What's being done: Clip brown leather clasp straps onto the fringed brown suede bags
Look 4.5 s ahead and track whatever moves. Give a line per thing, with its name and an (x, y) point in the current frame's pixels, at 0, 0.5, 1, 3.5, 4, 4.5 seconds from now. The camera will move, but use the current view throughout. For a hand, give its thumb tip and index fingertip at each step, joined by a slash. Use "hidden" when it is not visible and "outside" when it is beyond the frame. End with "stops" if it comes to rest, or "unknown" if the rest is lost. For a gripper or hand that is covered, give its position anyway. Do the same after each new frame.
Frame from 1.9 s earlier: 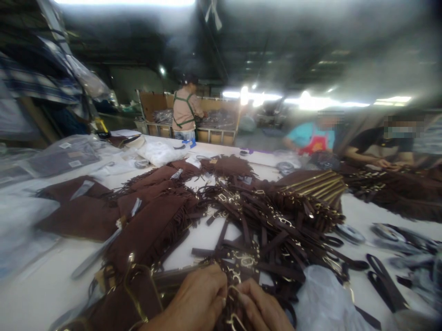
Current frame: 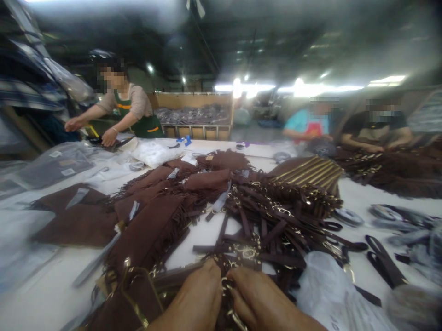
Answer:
brown leather strap with gold clasp: hidden hidden hidden (226, 242) (216, 276) (218, 284)
left hand: (224, 284)/(233, 289) (215, 300)/(223, 299) (218, 293)/(226, 296) unknown
right hand: (230, 294)/(226, 295) (235, 295)/(232, 302) (235, 300)/(226, 301) (229, 244)/(227, 246) (227, 292)/(222, 277) (224, 304)/(223, 295)

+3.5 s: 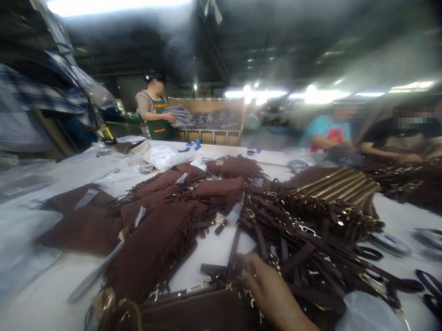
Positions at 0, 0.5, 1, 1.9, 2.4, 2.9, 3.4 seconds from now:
brown leather strap with gold clasp: (242, 267) (232, 316) (235, 330) hidden hidden hidden hidden
brown leather strap with gold clasp: hidden hidden hidden (267, 280) (263, 277) (246, 320) outside
right hand: (245, 269)/(243, 272) outside/(240, 319) outside (275, 297)/(271, 301) (270, 282)/(272, 294) (253, 315)/(251, 325) outside

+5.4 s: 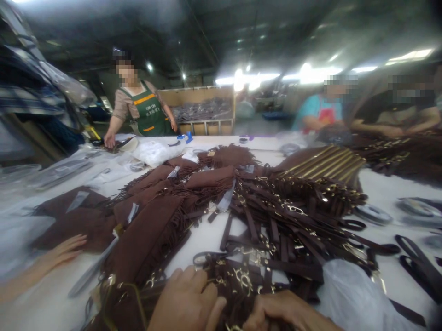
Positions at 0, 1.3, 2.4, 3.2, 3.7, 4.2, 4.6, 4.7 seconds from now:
brown leather strap with gold clasp: (242, 322) outside (235, 306) hidden hidden hidden hidden hidden
brown leather strap with gold clasp: hidden hidden hidden (256, 261) (250, 276) (229, 299) (238, 312) (239, 311)
left hand: (214, 295)/(211, 303) (219, 299)/(221, 304) (223, 308)/(227, 308) (222, 313)/(233, 314) (223, 315)/(233, 314) (228, 307)/(227, 313) (226, 310)/(234, 311) (226, 309)/(233, 310)
right hand: outside outside (245, 303)/(237, 306) (267, 267)/(258, 264) (254, 274)/(259, 277) (244, 307)/(234, 309) (246, 306)/(239, 316) (247, 306)/(239, 308)

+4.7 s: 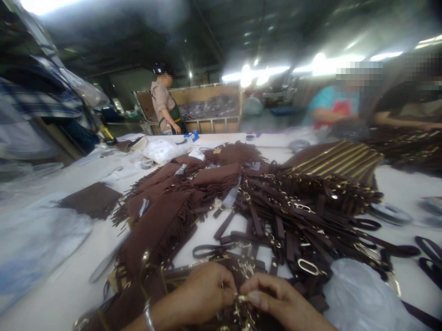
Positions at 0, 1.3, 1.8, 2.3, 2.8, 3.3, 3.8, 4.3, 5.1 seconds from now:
brown leather strap with gold clasp: (242, 300) (239, 292) (240, 294) (243, 291) hidden hidden hidden hidden hidden
brown leather strap with gold clasp: hidden hidden hidden hidden (246, 274) (244, 285) (243, 291) (242, 293) (243, 295)
right hand: (250, 296)/(242, 298) (247, 300)/(242, 301) (249, 293)/(247, 296) (253, 287)/(253, 294) (255, 266)/(254, 273) (251, 284)/(249, 288) (247, 288)/(252, 303) (248, 297)/(250, 304) (251, 302)/(249, 298)

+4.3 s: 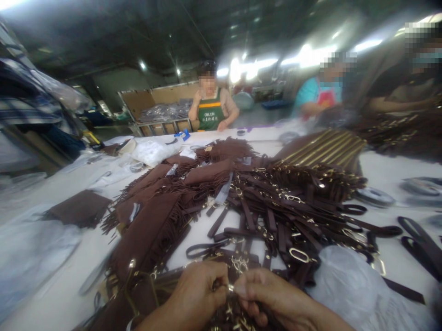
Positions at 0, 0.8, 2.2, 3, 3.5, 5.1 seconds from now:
brown leather strap with gold clasp: (232, 290) (233, 292) (230, 311) (226, 281) (230, 280) (234, 297)
left hand: (223, 293)/(226, 296) (225, 295)/(226, 297) (220, 302)/(226, 302) (220, 281)/(227, 295) (225, 289)/(226, 290) (207, 266)/(208, 273)
right hand: (238, 294)/(241, 300) (240, 298)/(240, 293) outside/(237, 315) (231, 282)/(228, 286) (231, 274)/(229, 282) (238, 300)/(241, 312)

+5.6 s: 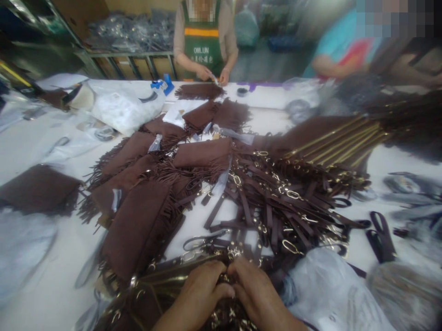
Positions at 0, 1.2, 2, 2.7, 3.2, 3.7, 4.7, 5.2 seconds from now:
brown leather strap with gold clasp: hidden hidden (260, 242) (248, 240) (246, 261) (244, 287) (240, 282) (239, 286)
left hand: (223, 290)/(229, 279) (235, 283)/(240, 284) (232, 286)/(239, 286) (231, 284)/(237, 284) unknown
right hand: (239, 291)/(232, 283) (242, 284)/(236, 272) (257, 235)/(257, 237) (254, 247)/(250, 250) (258, 248)/(257, 243) (252, 289)/(248, 283) (249, 291)/(242, 291) (249, 294)/(242, 295)

